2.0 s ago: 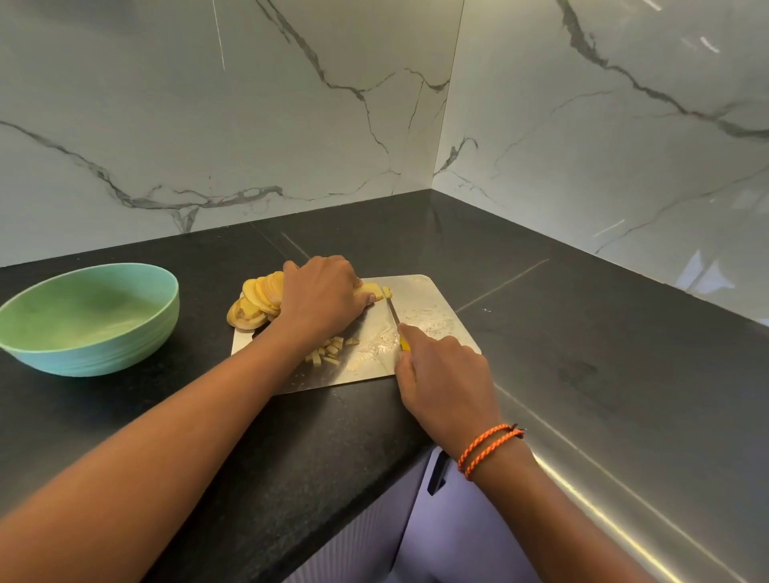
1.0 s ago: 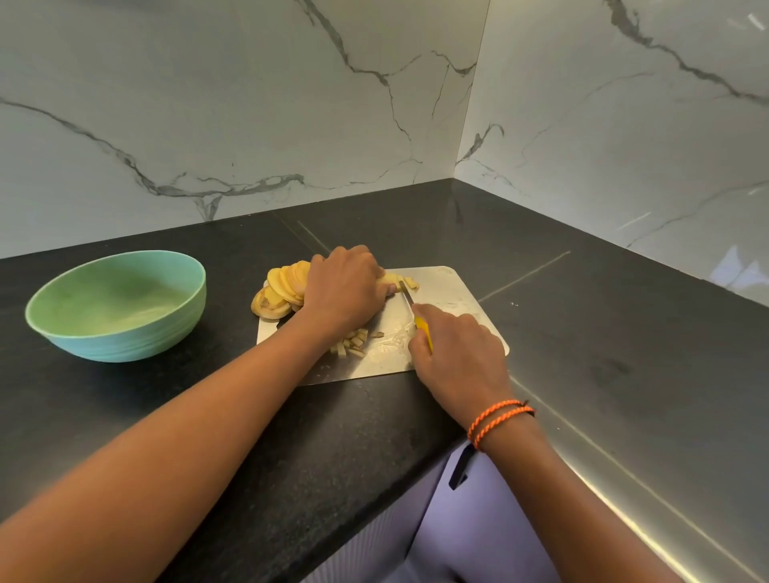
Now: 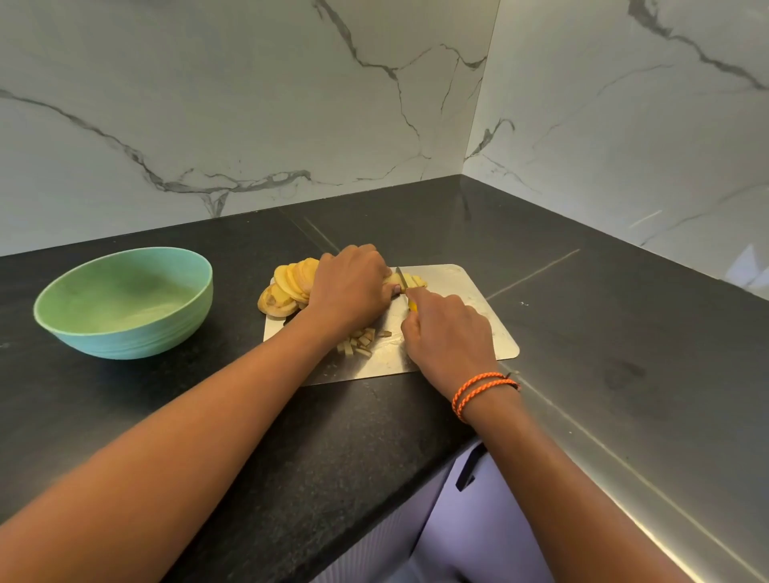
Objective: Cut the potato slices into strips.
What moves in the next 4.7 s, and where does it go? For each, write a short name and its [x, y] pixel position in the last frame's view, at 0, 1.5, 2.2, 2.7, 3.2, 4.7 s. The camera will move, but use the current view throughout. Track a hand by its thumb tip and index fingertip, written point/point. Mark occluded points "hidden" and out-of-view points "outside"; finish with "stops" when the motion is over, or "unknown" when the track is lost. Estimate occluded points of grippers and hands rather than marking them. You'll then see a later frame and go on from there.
yellow-handled knife: [408, 297] [415, 315] [400, 288] [394, 288] [411, 291] [437, 281]
left hand: [400, 277]/[379, 283] [394, 275]/[375, 275] [391, 276]/[376, 272] [381, 276]/[373, 281] [382, 277]/[369, 276] [365, 263]/[369, 266]
right hand: [415, 304]/[411, 289] [420, 321]/[418, 292] [404, 295]/[402, 273] [396, 300]/[396, 285] [418, 304]/[413, 273] [447, 290]/[445, 269]

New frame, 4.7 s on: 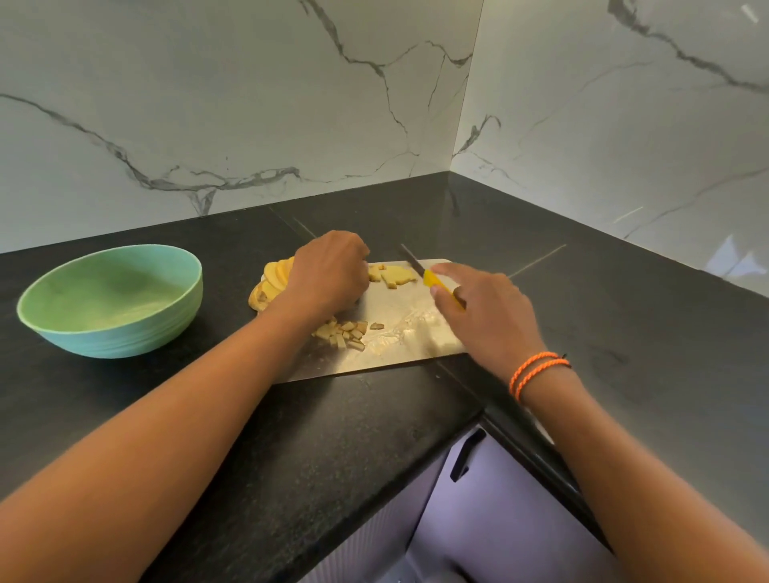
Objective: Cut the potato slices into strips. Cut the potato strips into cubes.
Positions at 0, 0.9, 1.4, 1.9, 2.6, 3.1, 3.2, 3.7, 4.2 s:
yellow-handled knife: [427, 274] [432, 295] [414, 299] [428, 300] [428, 305] [410, 307] [421, 295] [430, 287] [418, 293]
bunch of potato strips: [390, 275] [392, 298] [383, 310] [383, 315] [379, 320] stops
round potato slice: hidden [331, 284] [331, 284] [329, 279] [342, 278] [347, 271] [349, 273] [384, 281] [385, 282]
left hand: [355, 258]/[359, 261] [351, 252]/[388, 261] [346, 269]/[357, 258] [325, 299]/[347, 275] [342, 293]/[358, 271] [344, 287]/[363, 259] [347, 291]/[366, 260] [386, 286]/[379, 258] [388, 280]/[382, 262]
right hand: [437, 283]/[434, 262] [453, 297]/[444, 290] [439, 297]/[427, 294] [454, 298]/[440, 297] [455, 300]/[442, 298] [439, 304]/[423, 298] [452, 292]/[436, 291] [441, 288]/[448, 293] [425, 297]/[421, 268]

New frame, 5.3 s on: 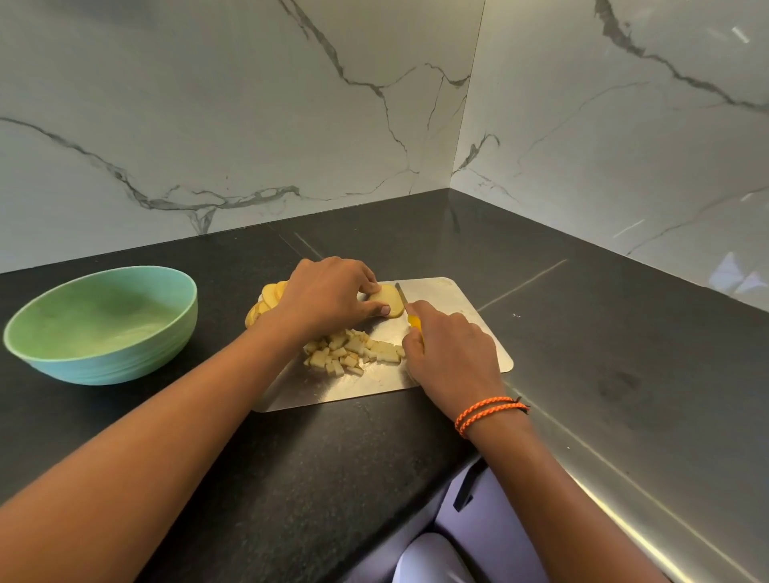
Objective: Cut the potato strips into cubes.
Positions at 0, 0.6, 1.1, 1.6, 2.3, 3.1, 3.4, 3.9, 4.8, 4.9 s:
yellow-handled knife: [410, 313] [428, 305] [410, 311] [430, 336] [411, 304] [426, 329] [409, 306] [406, 315] [405, 303] [405, 303]
right hand: [413, 319]/[412, 303] [435, 316]/[430, 281] [415, 319]/[411, 297] [429, 343]/[430, 312] [412, 309]/[410, 284] [425, 334]/[427, 303] [412, 312]/[408, 285] [406, 319]/[404, 298] [406, 307]/[403, 286] [405, 306]/[404, 283]

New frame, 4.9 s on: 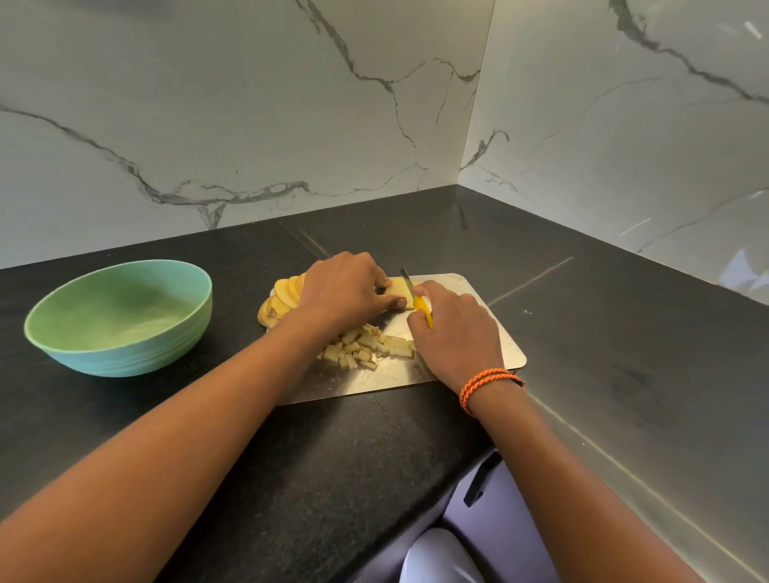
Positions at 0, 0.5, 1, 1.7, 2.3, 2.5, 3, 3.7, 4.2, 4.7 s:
yellow-handled knife: [417, 298] [415, 309] [437, 333] [410, 299] [437, 334] [432, 325] [409, 299] [434, 334] [410, 300] [409, 308]
right hand: [418, 301]/[416, 279] [416, 314]/[413, 296] [438, 338]/[436, 309] [412, 304]/[409, 288] [435, 343]/[434, 314] [431, 333]/[431, 304] [408, 303]/[407, 280] [431, 342]/[431, 314] [411, 306]/[408, 281] [409, 313]/[406, 292]

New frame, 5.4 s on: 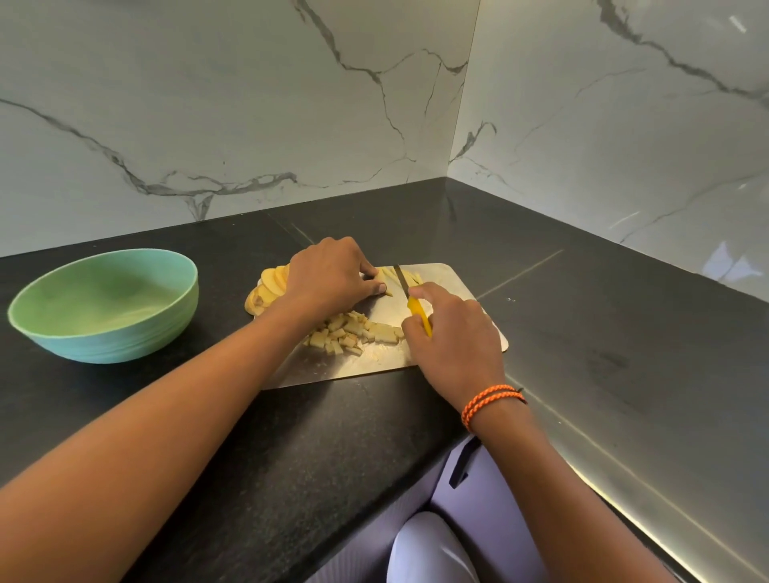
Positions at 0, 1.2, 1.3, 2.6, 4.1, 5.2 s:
yellow-handled knife: [411, 299] [397, 308] [401, 315] [389, 294] [466, 270] [468, 280]
left hand: [386, 276]/[372, 263] [382, 275]/[369, 265] [383, 276]/[369, 265] [378, 276]/[369, 277] [390, 274]/[413, 252] [420, 286]/[428, 262]
right hand: [412, 309]/[409, 284] [396, 314]/[393, 290] [401, 322]/[397, 295] [387, 295]/[385, 275] [470, 277]/[468, 256] [468, 283]/[469, 265]

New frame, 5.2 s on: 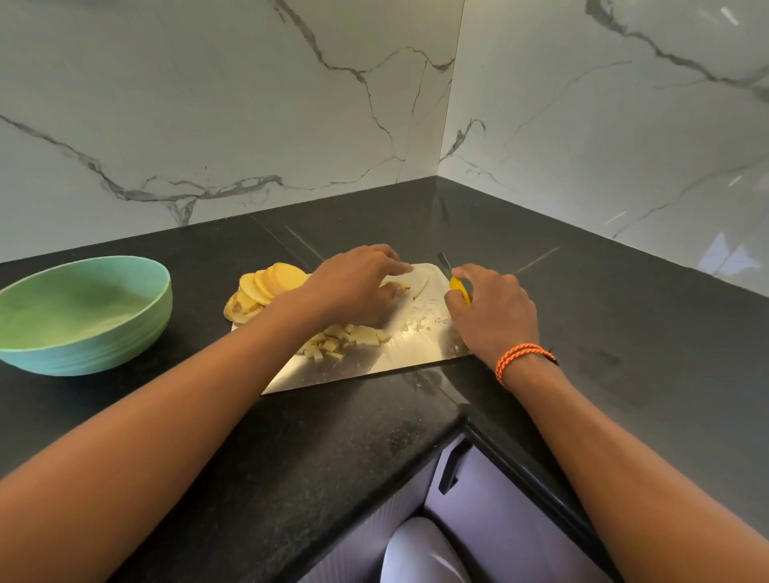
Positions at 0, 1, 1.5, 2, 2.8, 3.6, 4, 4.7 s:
yellow-handled knife: [453, 280] [445, 281] [426, 294] stops
left hand: [405, 288]/[414, 263] [367, 267]/[376, 267] [361, 291]/[362, 292] [372, 291]/[369, 280] [377, 295]/[370, 272] [396, 281]/[377, 263] [396, 288]/[377, 269] [387, 274]/[387, 269]
right hand: [453, 284]/[454, 265] [447, 283]/[447, 266] [426, 296]/[424, 272] [422, 298]/[416, 283] [423, 298]/[421, 290] [424, 296]/[423, 284] [423, 296]/[419, 282] [422, 295]/[418, 269]

